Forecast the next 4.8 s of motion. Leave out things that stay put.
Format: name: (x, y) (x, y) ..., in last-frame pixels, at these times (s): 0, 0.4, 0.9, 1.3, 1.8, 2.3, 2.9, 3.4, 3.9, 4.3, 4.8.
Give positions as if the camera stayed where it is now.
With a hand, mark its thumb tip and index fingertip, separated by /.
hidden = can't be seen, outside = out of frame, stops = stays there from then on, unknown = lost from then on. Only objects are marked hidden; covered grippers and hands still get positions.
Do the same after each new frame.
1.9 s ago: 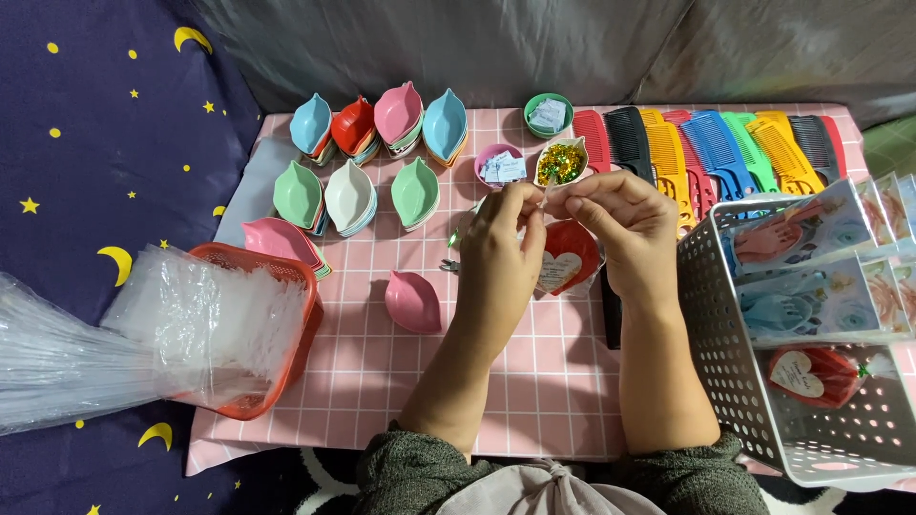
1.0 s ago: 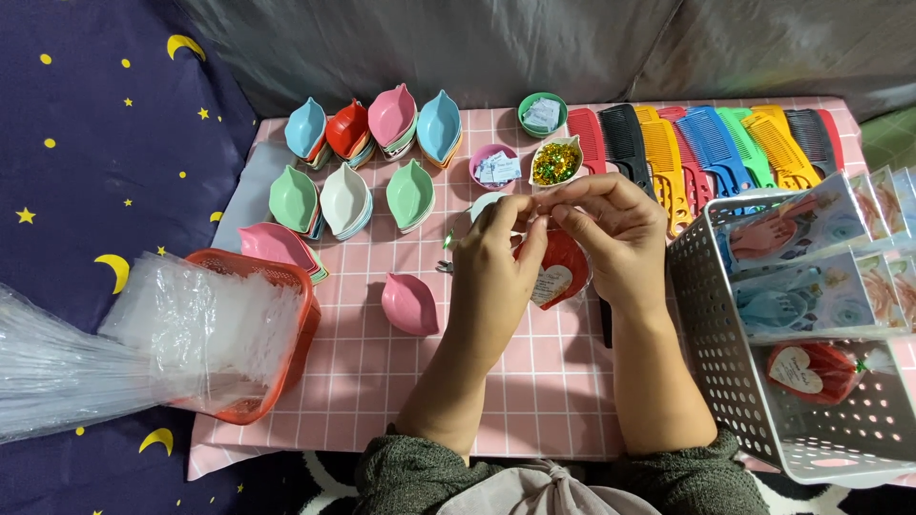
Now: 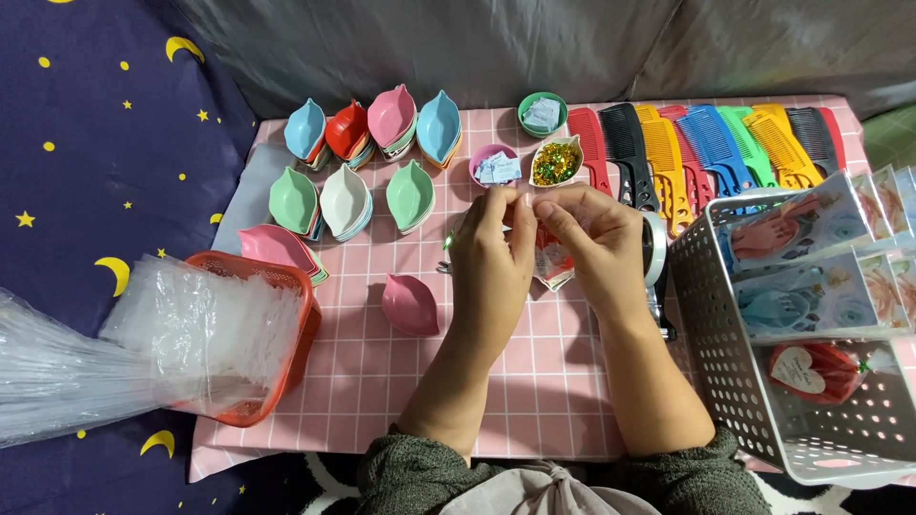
red leaf dish with heart tag in clear bag: (551, 249) (551, 251) (552, 249) (547, 248) (548, 251) (551, 254) (544, 249) (545, 257) (550, 232) (566, 238) (578, 251)
left hand: (523, 201)/(523, 209) (533, 214)/(533, 207) (531, 215)/(531, 208) (524, 202)/(523, 207) (528, 203)/(528, 208) (532, 215)/(532, 209) (521, 205)/(520, 209) (541, 231)/(535, 209) (504, 188)/(512, 182) (505, 170)/(530, 174) (543, 188)/(565, 193)
right hand: (530, 205)/(525, 202) (533, 202)/(526, 199) (534, 204)/(533, 189) (533, 204)/(531, 201) (530, 205)/(531, 195) (534, 201)/(536, 194) (526, 204)/(522, 201) (564, 209)/(552, 205) (596, 197)/(596, 192) (609, 191)/(607, 190) (585, 217)/(615, 157)

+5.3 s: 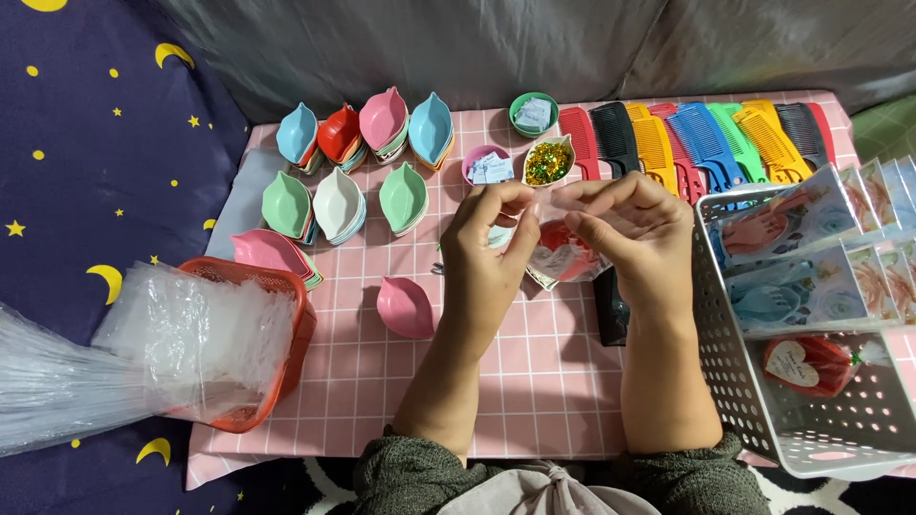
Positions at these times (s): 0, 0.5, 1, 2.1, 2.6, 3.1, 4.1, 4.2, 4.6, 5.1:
red leaf dish with heart tag in clear bag: (565, 250) (555, 258) (557, 265) (549, 260) (548, 262) (543, 263) (539, 252) stops
left hand: (531, 207)/(531, 197) (535, 203)/(539, 191) (546, 218)/(543, 202) (529, 204)/(531, 200) (529, 218)/(529, 205) (527, 222)/(527, 214) (528, 218)/(529, 211) (528, 221)/(528, 211) (535, 224)/(528, 214) (532, 215)/(527, 218)
right hand: (559, 215)/(585, 213) (549, 212)/(580, 212) (552, 208)/(586, 183) (530, 212)/(530, 202) (530, 210)/(527, 204) (536, 210)/(524, 203) (533, 210)/(528, 211) (533, 212)/(528, 211) (542, 210)/(529, 207) (545, 210)/(536, 197)

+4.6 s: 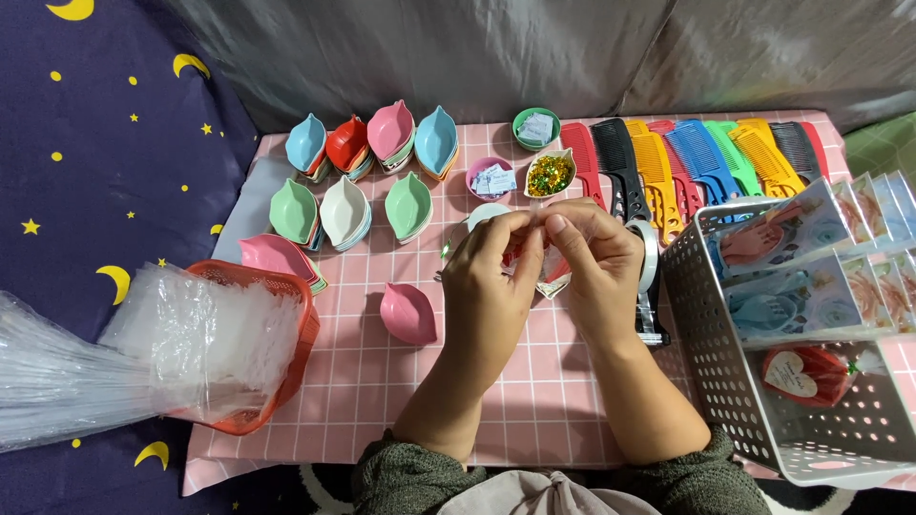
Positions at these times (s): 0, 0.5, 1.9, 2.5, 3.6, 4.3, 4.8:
left hand: (539, 230)/(532, 221) (536, 222)/(532, 224) (534, 220)/(530, 217) (530, 216)/(533, 215) (540, 223)/(537, 216) (525, 217)/(532, 208) (561, 231)/(578, 208)
right hand: (546, 216)/(533, 214) (549, 217)/(540, 205) (550, 215)/(544, 200) (554, 216)/(539, 216) (548, 224)/(541, 213) (533, 225)/(539, 213) (570, 220)/(574, 218)

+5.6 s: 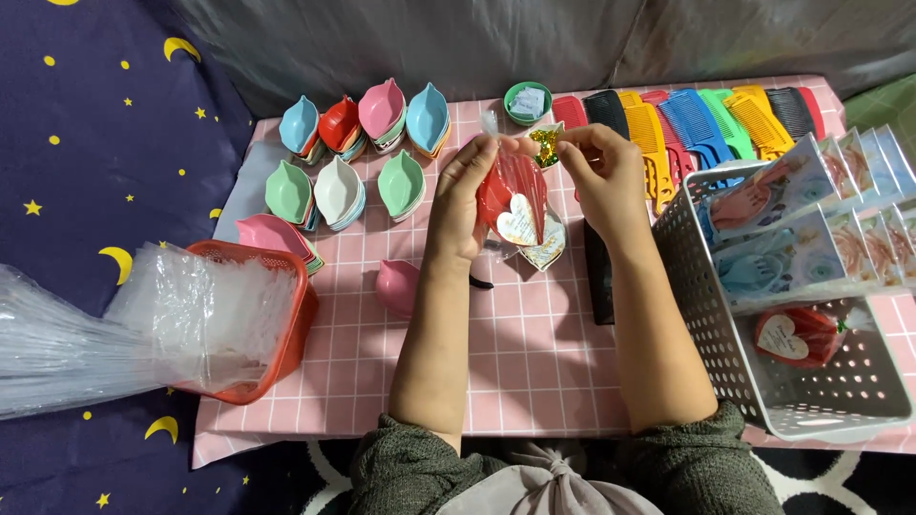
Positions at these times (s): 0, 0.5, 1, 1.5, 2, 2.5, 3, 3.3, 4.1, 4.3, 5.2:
red leaf dish with heart tag in clear bag: (512, 197) (488, 244) (399, 237) (405, 270) (426, 274) (420, 271) stops
black-handled cutting pliers: (477, 272) (477, 272) (477, 272) (452, 261) (466, 256) (447, 238) (444, 232) (443, 232) (439, 229) (439, 227) (423, 236)
left hand: (494, 139)/(516, 143) (476, 214)/(487, 202) (357, 201)/(370, 197) (395, 220)/(404, 220) (431, 224)/(436, 227) (425, 221)/(428, 226) stops
right hand: (558, 143)/(557, 138) (641, 205)/(637, 200) (499, 263)/(501, 246) (470, 292)/(475, 243) (478, 263)/(481, 271) (459, 240)/(454, 257) (457, 237)/(457, 258) (457, 237)/(458, 256) (460, 237)/(462, 262) (459, 236)/(465, 258) (465, 235)/(465, 254)

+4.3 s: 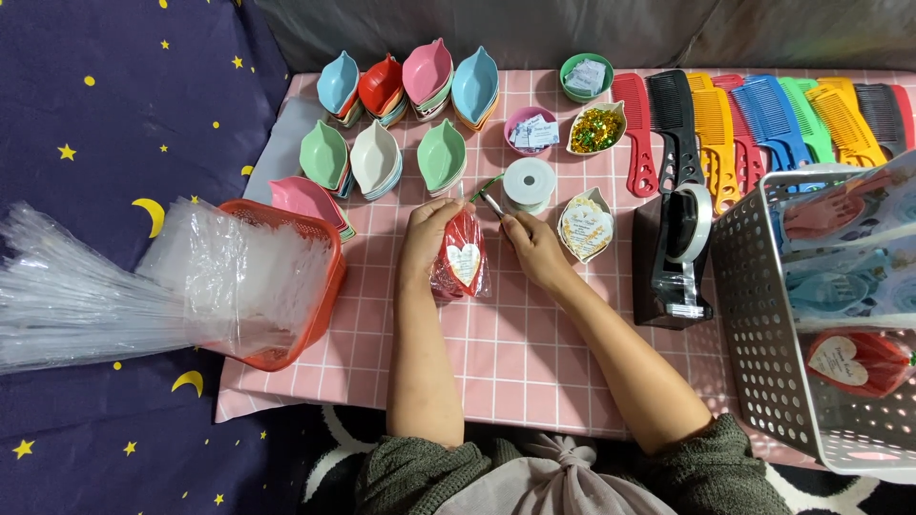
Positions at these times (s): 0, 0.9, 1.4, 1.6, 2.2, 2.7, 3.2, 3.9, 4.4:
red leaf dish with heart tag in clear bag: (459, 253) (457, 253) (458, 254) (457, 253) (459, 242) (471, 240) (511, 253) (572, 214) (586, 220)
black-handled cutting pliers: (502, 219) (499, 234) (498, 230) (497, 235) (489, 239) (540, 255) stops
green twist tie: (481, 192) (481, 192) (481, 192) (481, 192) (466, 188) (480, 186) (540, 199) (586, 202) (590, 185)
left hand: (465, 202)/(467, 210) (464, 201)/(467, 213) (465, 202)/(468, 213) (462, 201)/(465, 212) (452, 192)/(461, 197) (463, 190)/(479, 194) (522, 205)/(536, 215) (578, 167)/(582, 174) (584, 174)/(592, 175)
right hand: (502, 220)/(504, 243) (509, 220)/(507, 240) (503, 224)/(505, 257) (502, 220)/(499, 262) (488, 248)/(509, 223) (513, 249)/(509, 223) (544, 201)/(553, 189) (602, 196)/(606, 193) (588, 179)/(589, 178)

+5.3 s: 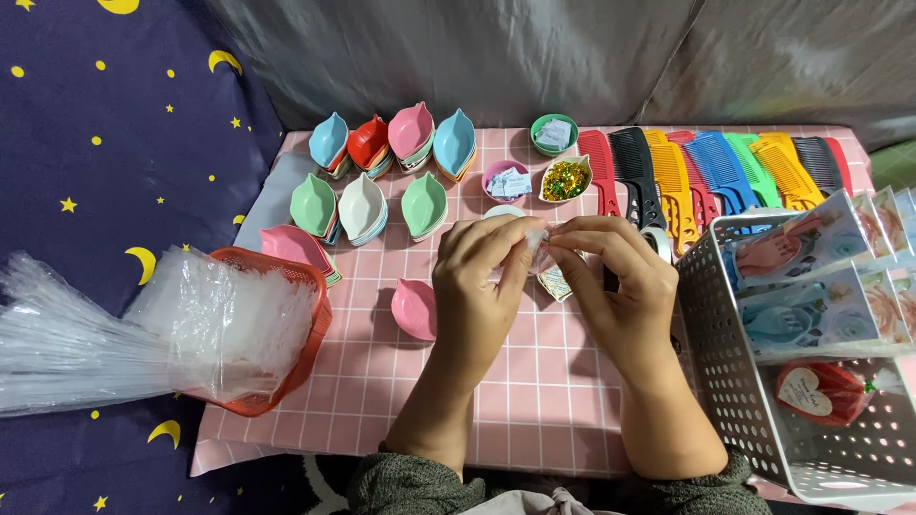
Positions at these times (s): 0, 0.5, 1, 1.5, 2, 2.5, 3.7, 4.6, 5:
red leaf dish with heart tag in clear bag: (535, 259) (527, 265) (561, 276) (555, 293) (552, 288) (552, 296) (532, 277) stops
green twist tie: (548, 235) (553, 239) (560, 237) (561, 249) (554, 243) hidden (508, 232) (517, 236) (516, 232)
left hand: (526, 238)/(541, 220) (541, 244)/(550, 231) (541, 241)/(552, 232) (546, 246)/(562, 254) (537, 237)/(549, 236) (539, 234)/(533, 217) (495, 218)/(500, 207) (510, 228)/(507, 209) (507, 230)/(504, 203)
right hand: (550, 247)/(552, 244) (559, 246)/(559, 246) (574, 234)/(570, 239) (569, 246)/(564, 250) (559, 243)/(551, 239) (547, 249)/(546, 234) (521, 272)/(523, 244) (524, 272)/(533, 257) (523, 266)/(531, 253)

